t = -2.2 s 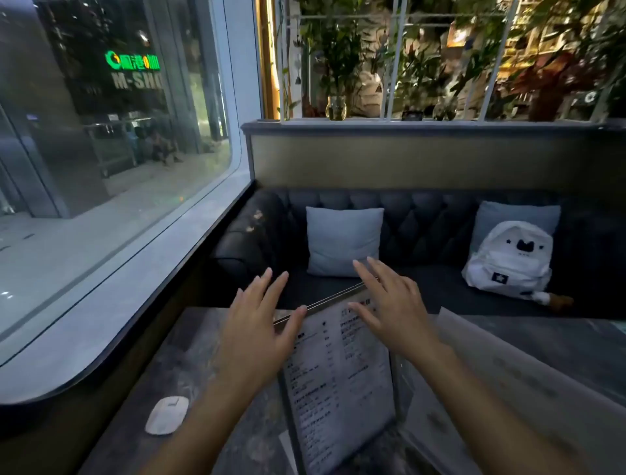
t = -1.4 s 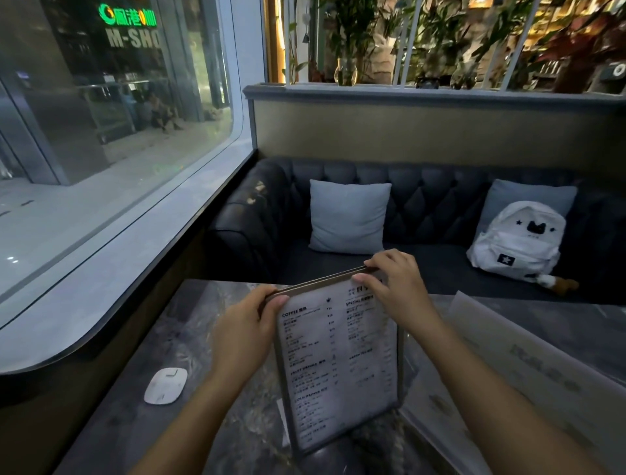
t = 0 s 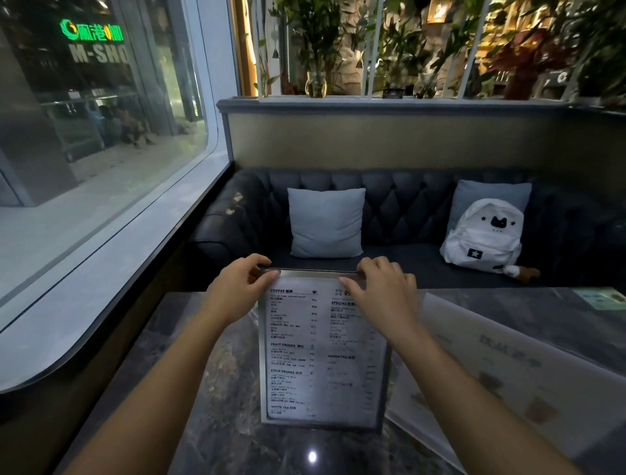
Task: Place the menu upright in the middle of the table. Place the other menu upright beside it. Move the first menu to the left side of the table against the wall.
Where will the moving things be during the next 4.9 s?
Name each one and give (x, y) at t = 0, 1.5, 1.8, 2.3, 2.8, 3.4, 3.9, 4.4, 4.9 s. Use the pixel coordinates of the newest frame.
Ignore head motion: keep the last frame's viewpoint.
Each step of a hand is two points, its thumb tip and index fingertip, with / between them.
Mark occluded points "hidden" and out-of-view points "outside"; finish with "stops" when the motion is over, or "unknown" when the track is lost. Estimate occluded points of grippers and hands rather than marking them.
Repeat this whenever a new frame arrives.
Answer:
framed text coffee menu: (323, 350) (324, 352) (324, 352) (324, 352) (324, 352) (324, 352) (324, 352) (318, 352) (299, 354)
acrylic picture drinks menu: (494, 382) (492, 401) (485, 395) (486, 403) (486, 412) (482, 416) stops
left hand: (277, 272)/(273, 266) (454, 302)/(456, 304) (447, 309)/(451, 308) (458, 320)/(453, 319) (462, 329)/(459, 324) (388, 283)/(377, 278) (282, 265)/(275, 251) (266, 282)/(264, 285) (245, 283)/(246, 285)
right hand: (342, 273)/(357, 265) (582, 346)/(575, 347) (563, 328)/(560, 323) (559, 321)/(557, 313) (566, 327)/(565, 324) (495, 285)/(498, 274) (377, 281)/(382, 263) (377, 285)/(384, 285) (342, 268)/(360, 264)

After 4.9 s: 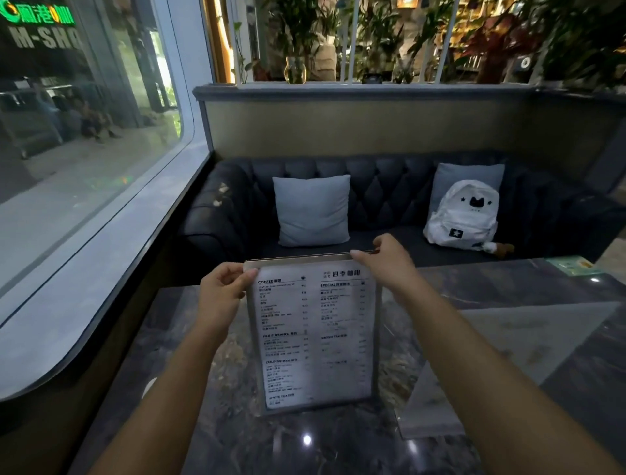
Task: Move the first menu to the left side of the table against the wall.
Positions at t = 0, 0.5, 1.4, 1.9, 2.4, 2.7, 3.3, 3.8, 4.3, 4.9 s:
framed text coffee menu: (315, 333) (316, 330) (271, 352) (142, 459) outside outside outside outside outside outside
left hand: (256, 269)/(258, 271) (253, 318)/(257, 318) (207, 378)/(208, 371) outside outside outside outside outside outside outside
right hand: (351, 248)/(367, 244) (374, 307)/(370, 310) (329, 320)/(325, 321) (221, 371)/(216, 372) (134, 463)/(133, 449) outside outside outside outside outside

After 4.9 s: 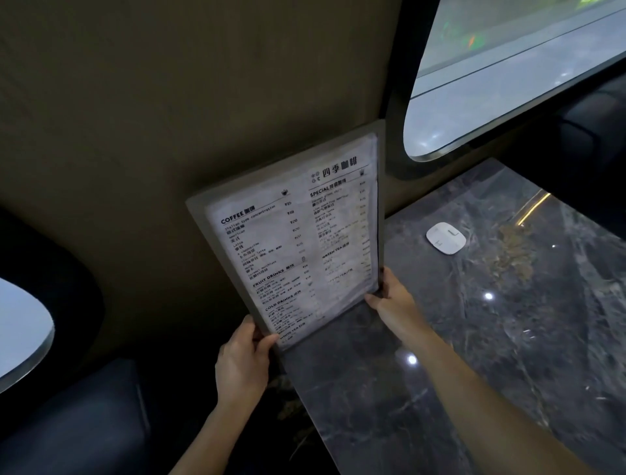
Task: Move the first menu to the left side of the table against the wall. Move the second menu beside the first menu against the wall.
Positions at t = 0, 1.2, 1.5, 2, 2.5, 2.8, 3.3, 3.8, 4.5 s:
framed text coffee menu: (302, 240) (275, 229) stops
acrylic picture drinks menu: outside outside outside outside outside outside outside (533, 279) (466, 220)
left hand: (274, 330)/(266, 316) (357, 335)/(345, 324) (467, 370)/(447, 354) outside outside outside outside (464, 283)/(470, 280) (402, 233)/(410, 229)
right hand: (364, 295)/(363, 270) (413, 333)/(427, 303) (514, 403)/(537, 370) outside outside outside outside outside (522, 207)/(534, 206)

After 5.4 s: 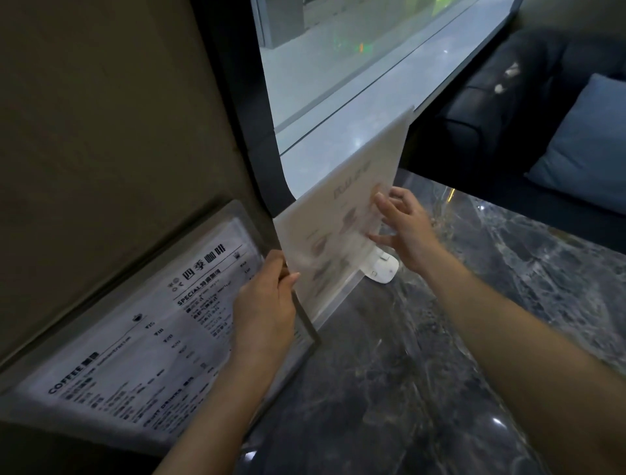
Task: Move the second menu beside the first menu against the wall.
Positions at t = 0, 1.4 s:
acrylic picture drinks menu: (340, 225) (327, 217)
left hand: (297, 271)/(299, 273) (282, 222)/(280, 212)
right hand: (374, 195)/(375, 193) (361, 179)/(369, 170)

